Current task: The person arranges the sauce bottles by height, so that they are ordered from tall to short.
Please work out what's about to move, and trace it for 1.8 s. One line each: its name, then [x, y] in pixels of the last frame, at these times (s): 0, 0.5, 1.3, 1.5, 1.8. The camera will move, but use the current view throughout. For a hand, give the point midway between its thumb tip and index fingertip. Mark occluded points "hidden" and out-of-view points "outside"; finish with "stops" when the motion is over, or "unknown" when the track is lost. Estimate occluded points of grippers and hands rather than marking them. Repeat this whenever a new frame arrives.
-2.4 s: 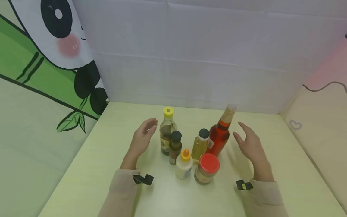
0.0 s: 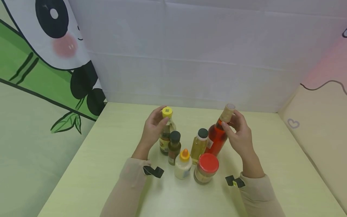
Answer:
tall red sauce bottle with tan cap: [218, 136] [218, 135] [217, 135] [216, 133] [214, 129]
right hand: [221, 117] [221, 116] [220, 114] [218, 112] [216, 108]

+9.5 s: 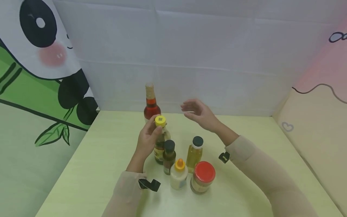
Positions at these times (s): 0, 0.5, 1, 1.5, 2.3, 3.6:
yellow oil bottle with dark cap: [195, 155] [195, 155] [195, 155] [195, 155] [190, 161] [195, 152]
right hand: [179, 109] [184, 116] [186, 123] [187, 138] [188, 147] [191, 141]

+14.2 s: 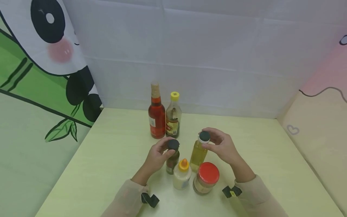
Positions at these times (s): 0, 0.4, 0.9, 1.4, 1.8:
yellow oil bottle with dark cap: [200, 151] [199, 144] [198, 139] [196, 135] [194, 130]
right hand: [197, 138] [197, 131] [197, 125] [193, 120] [191, 116]

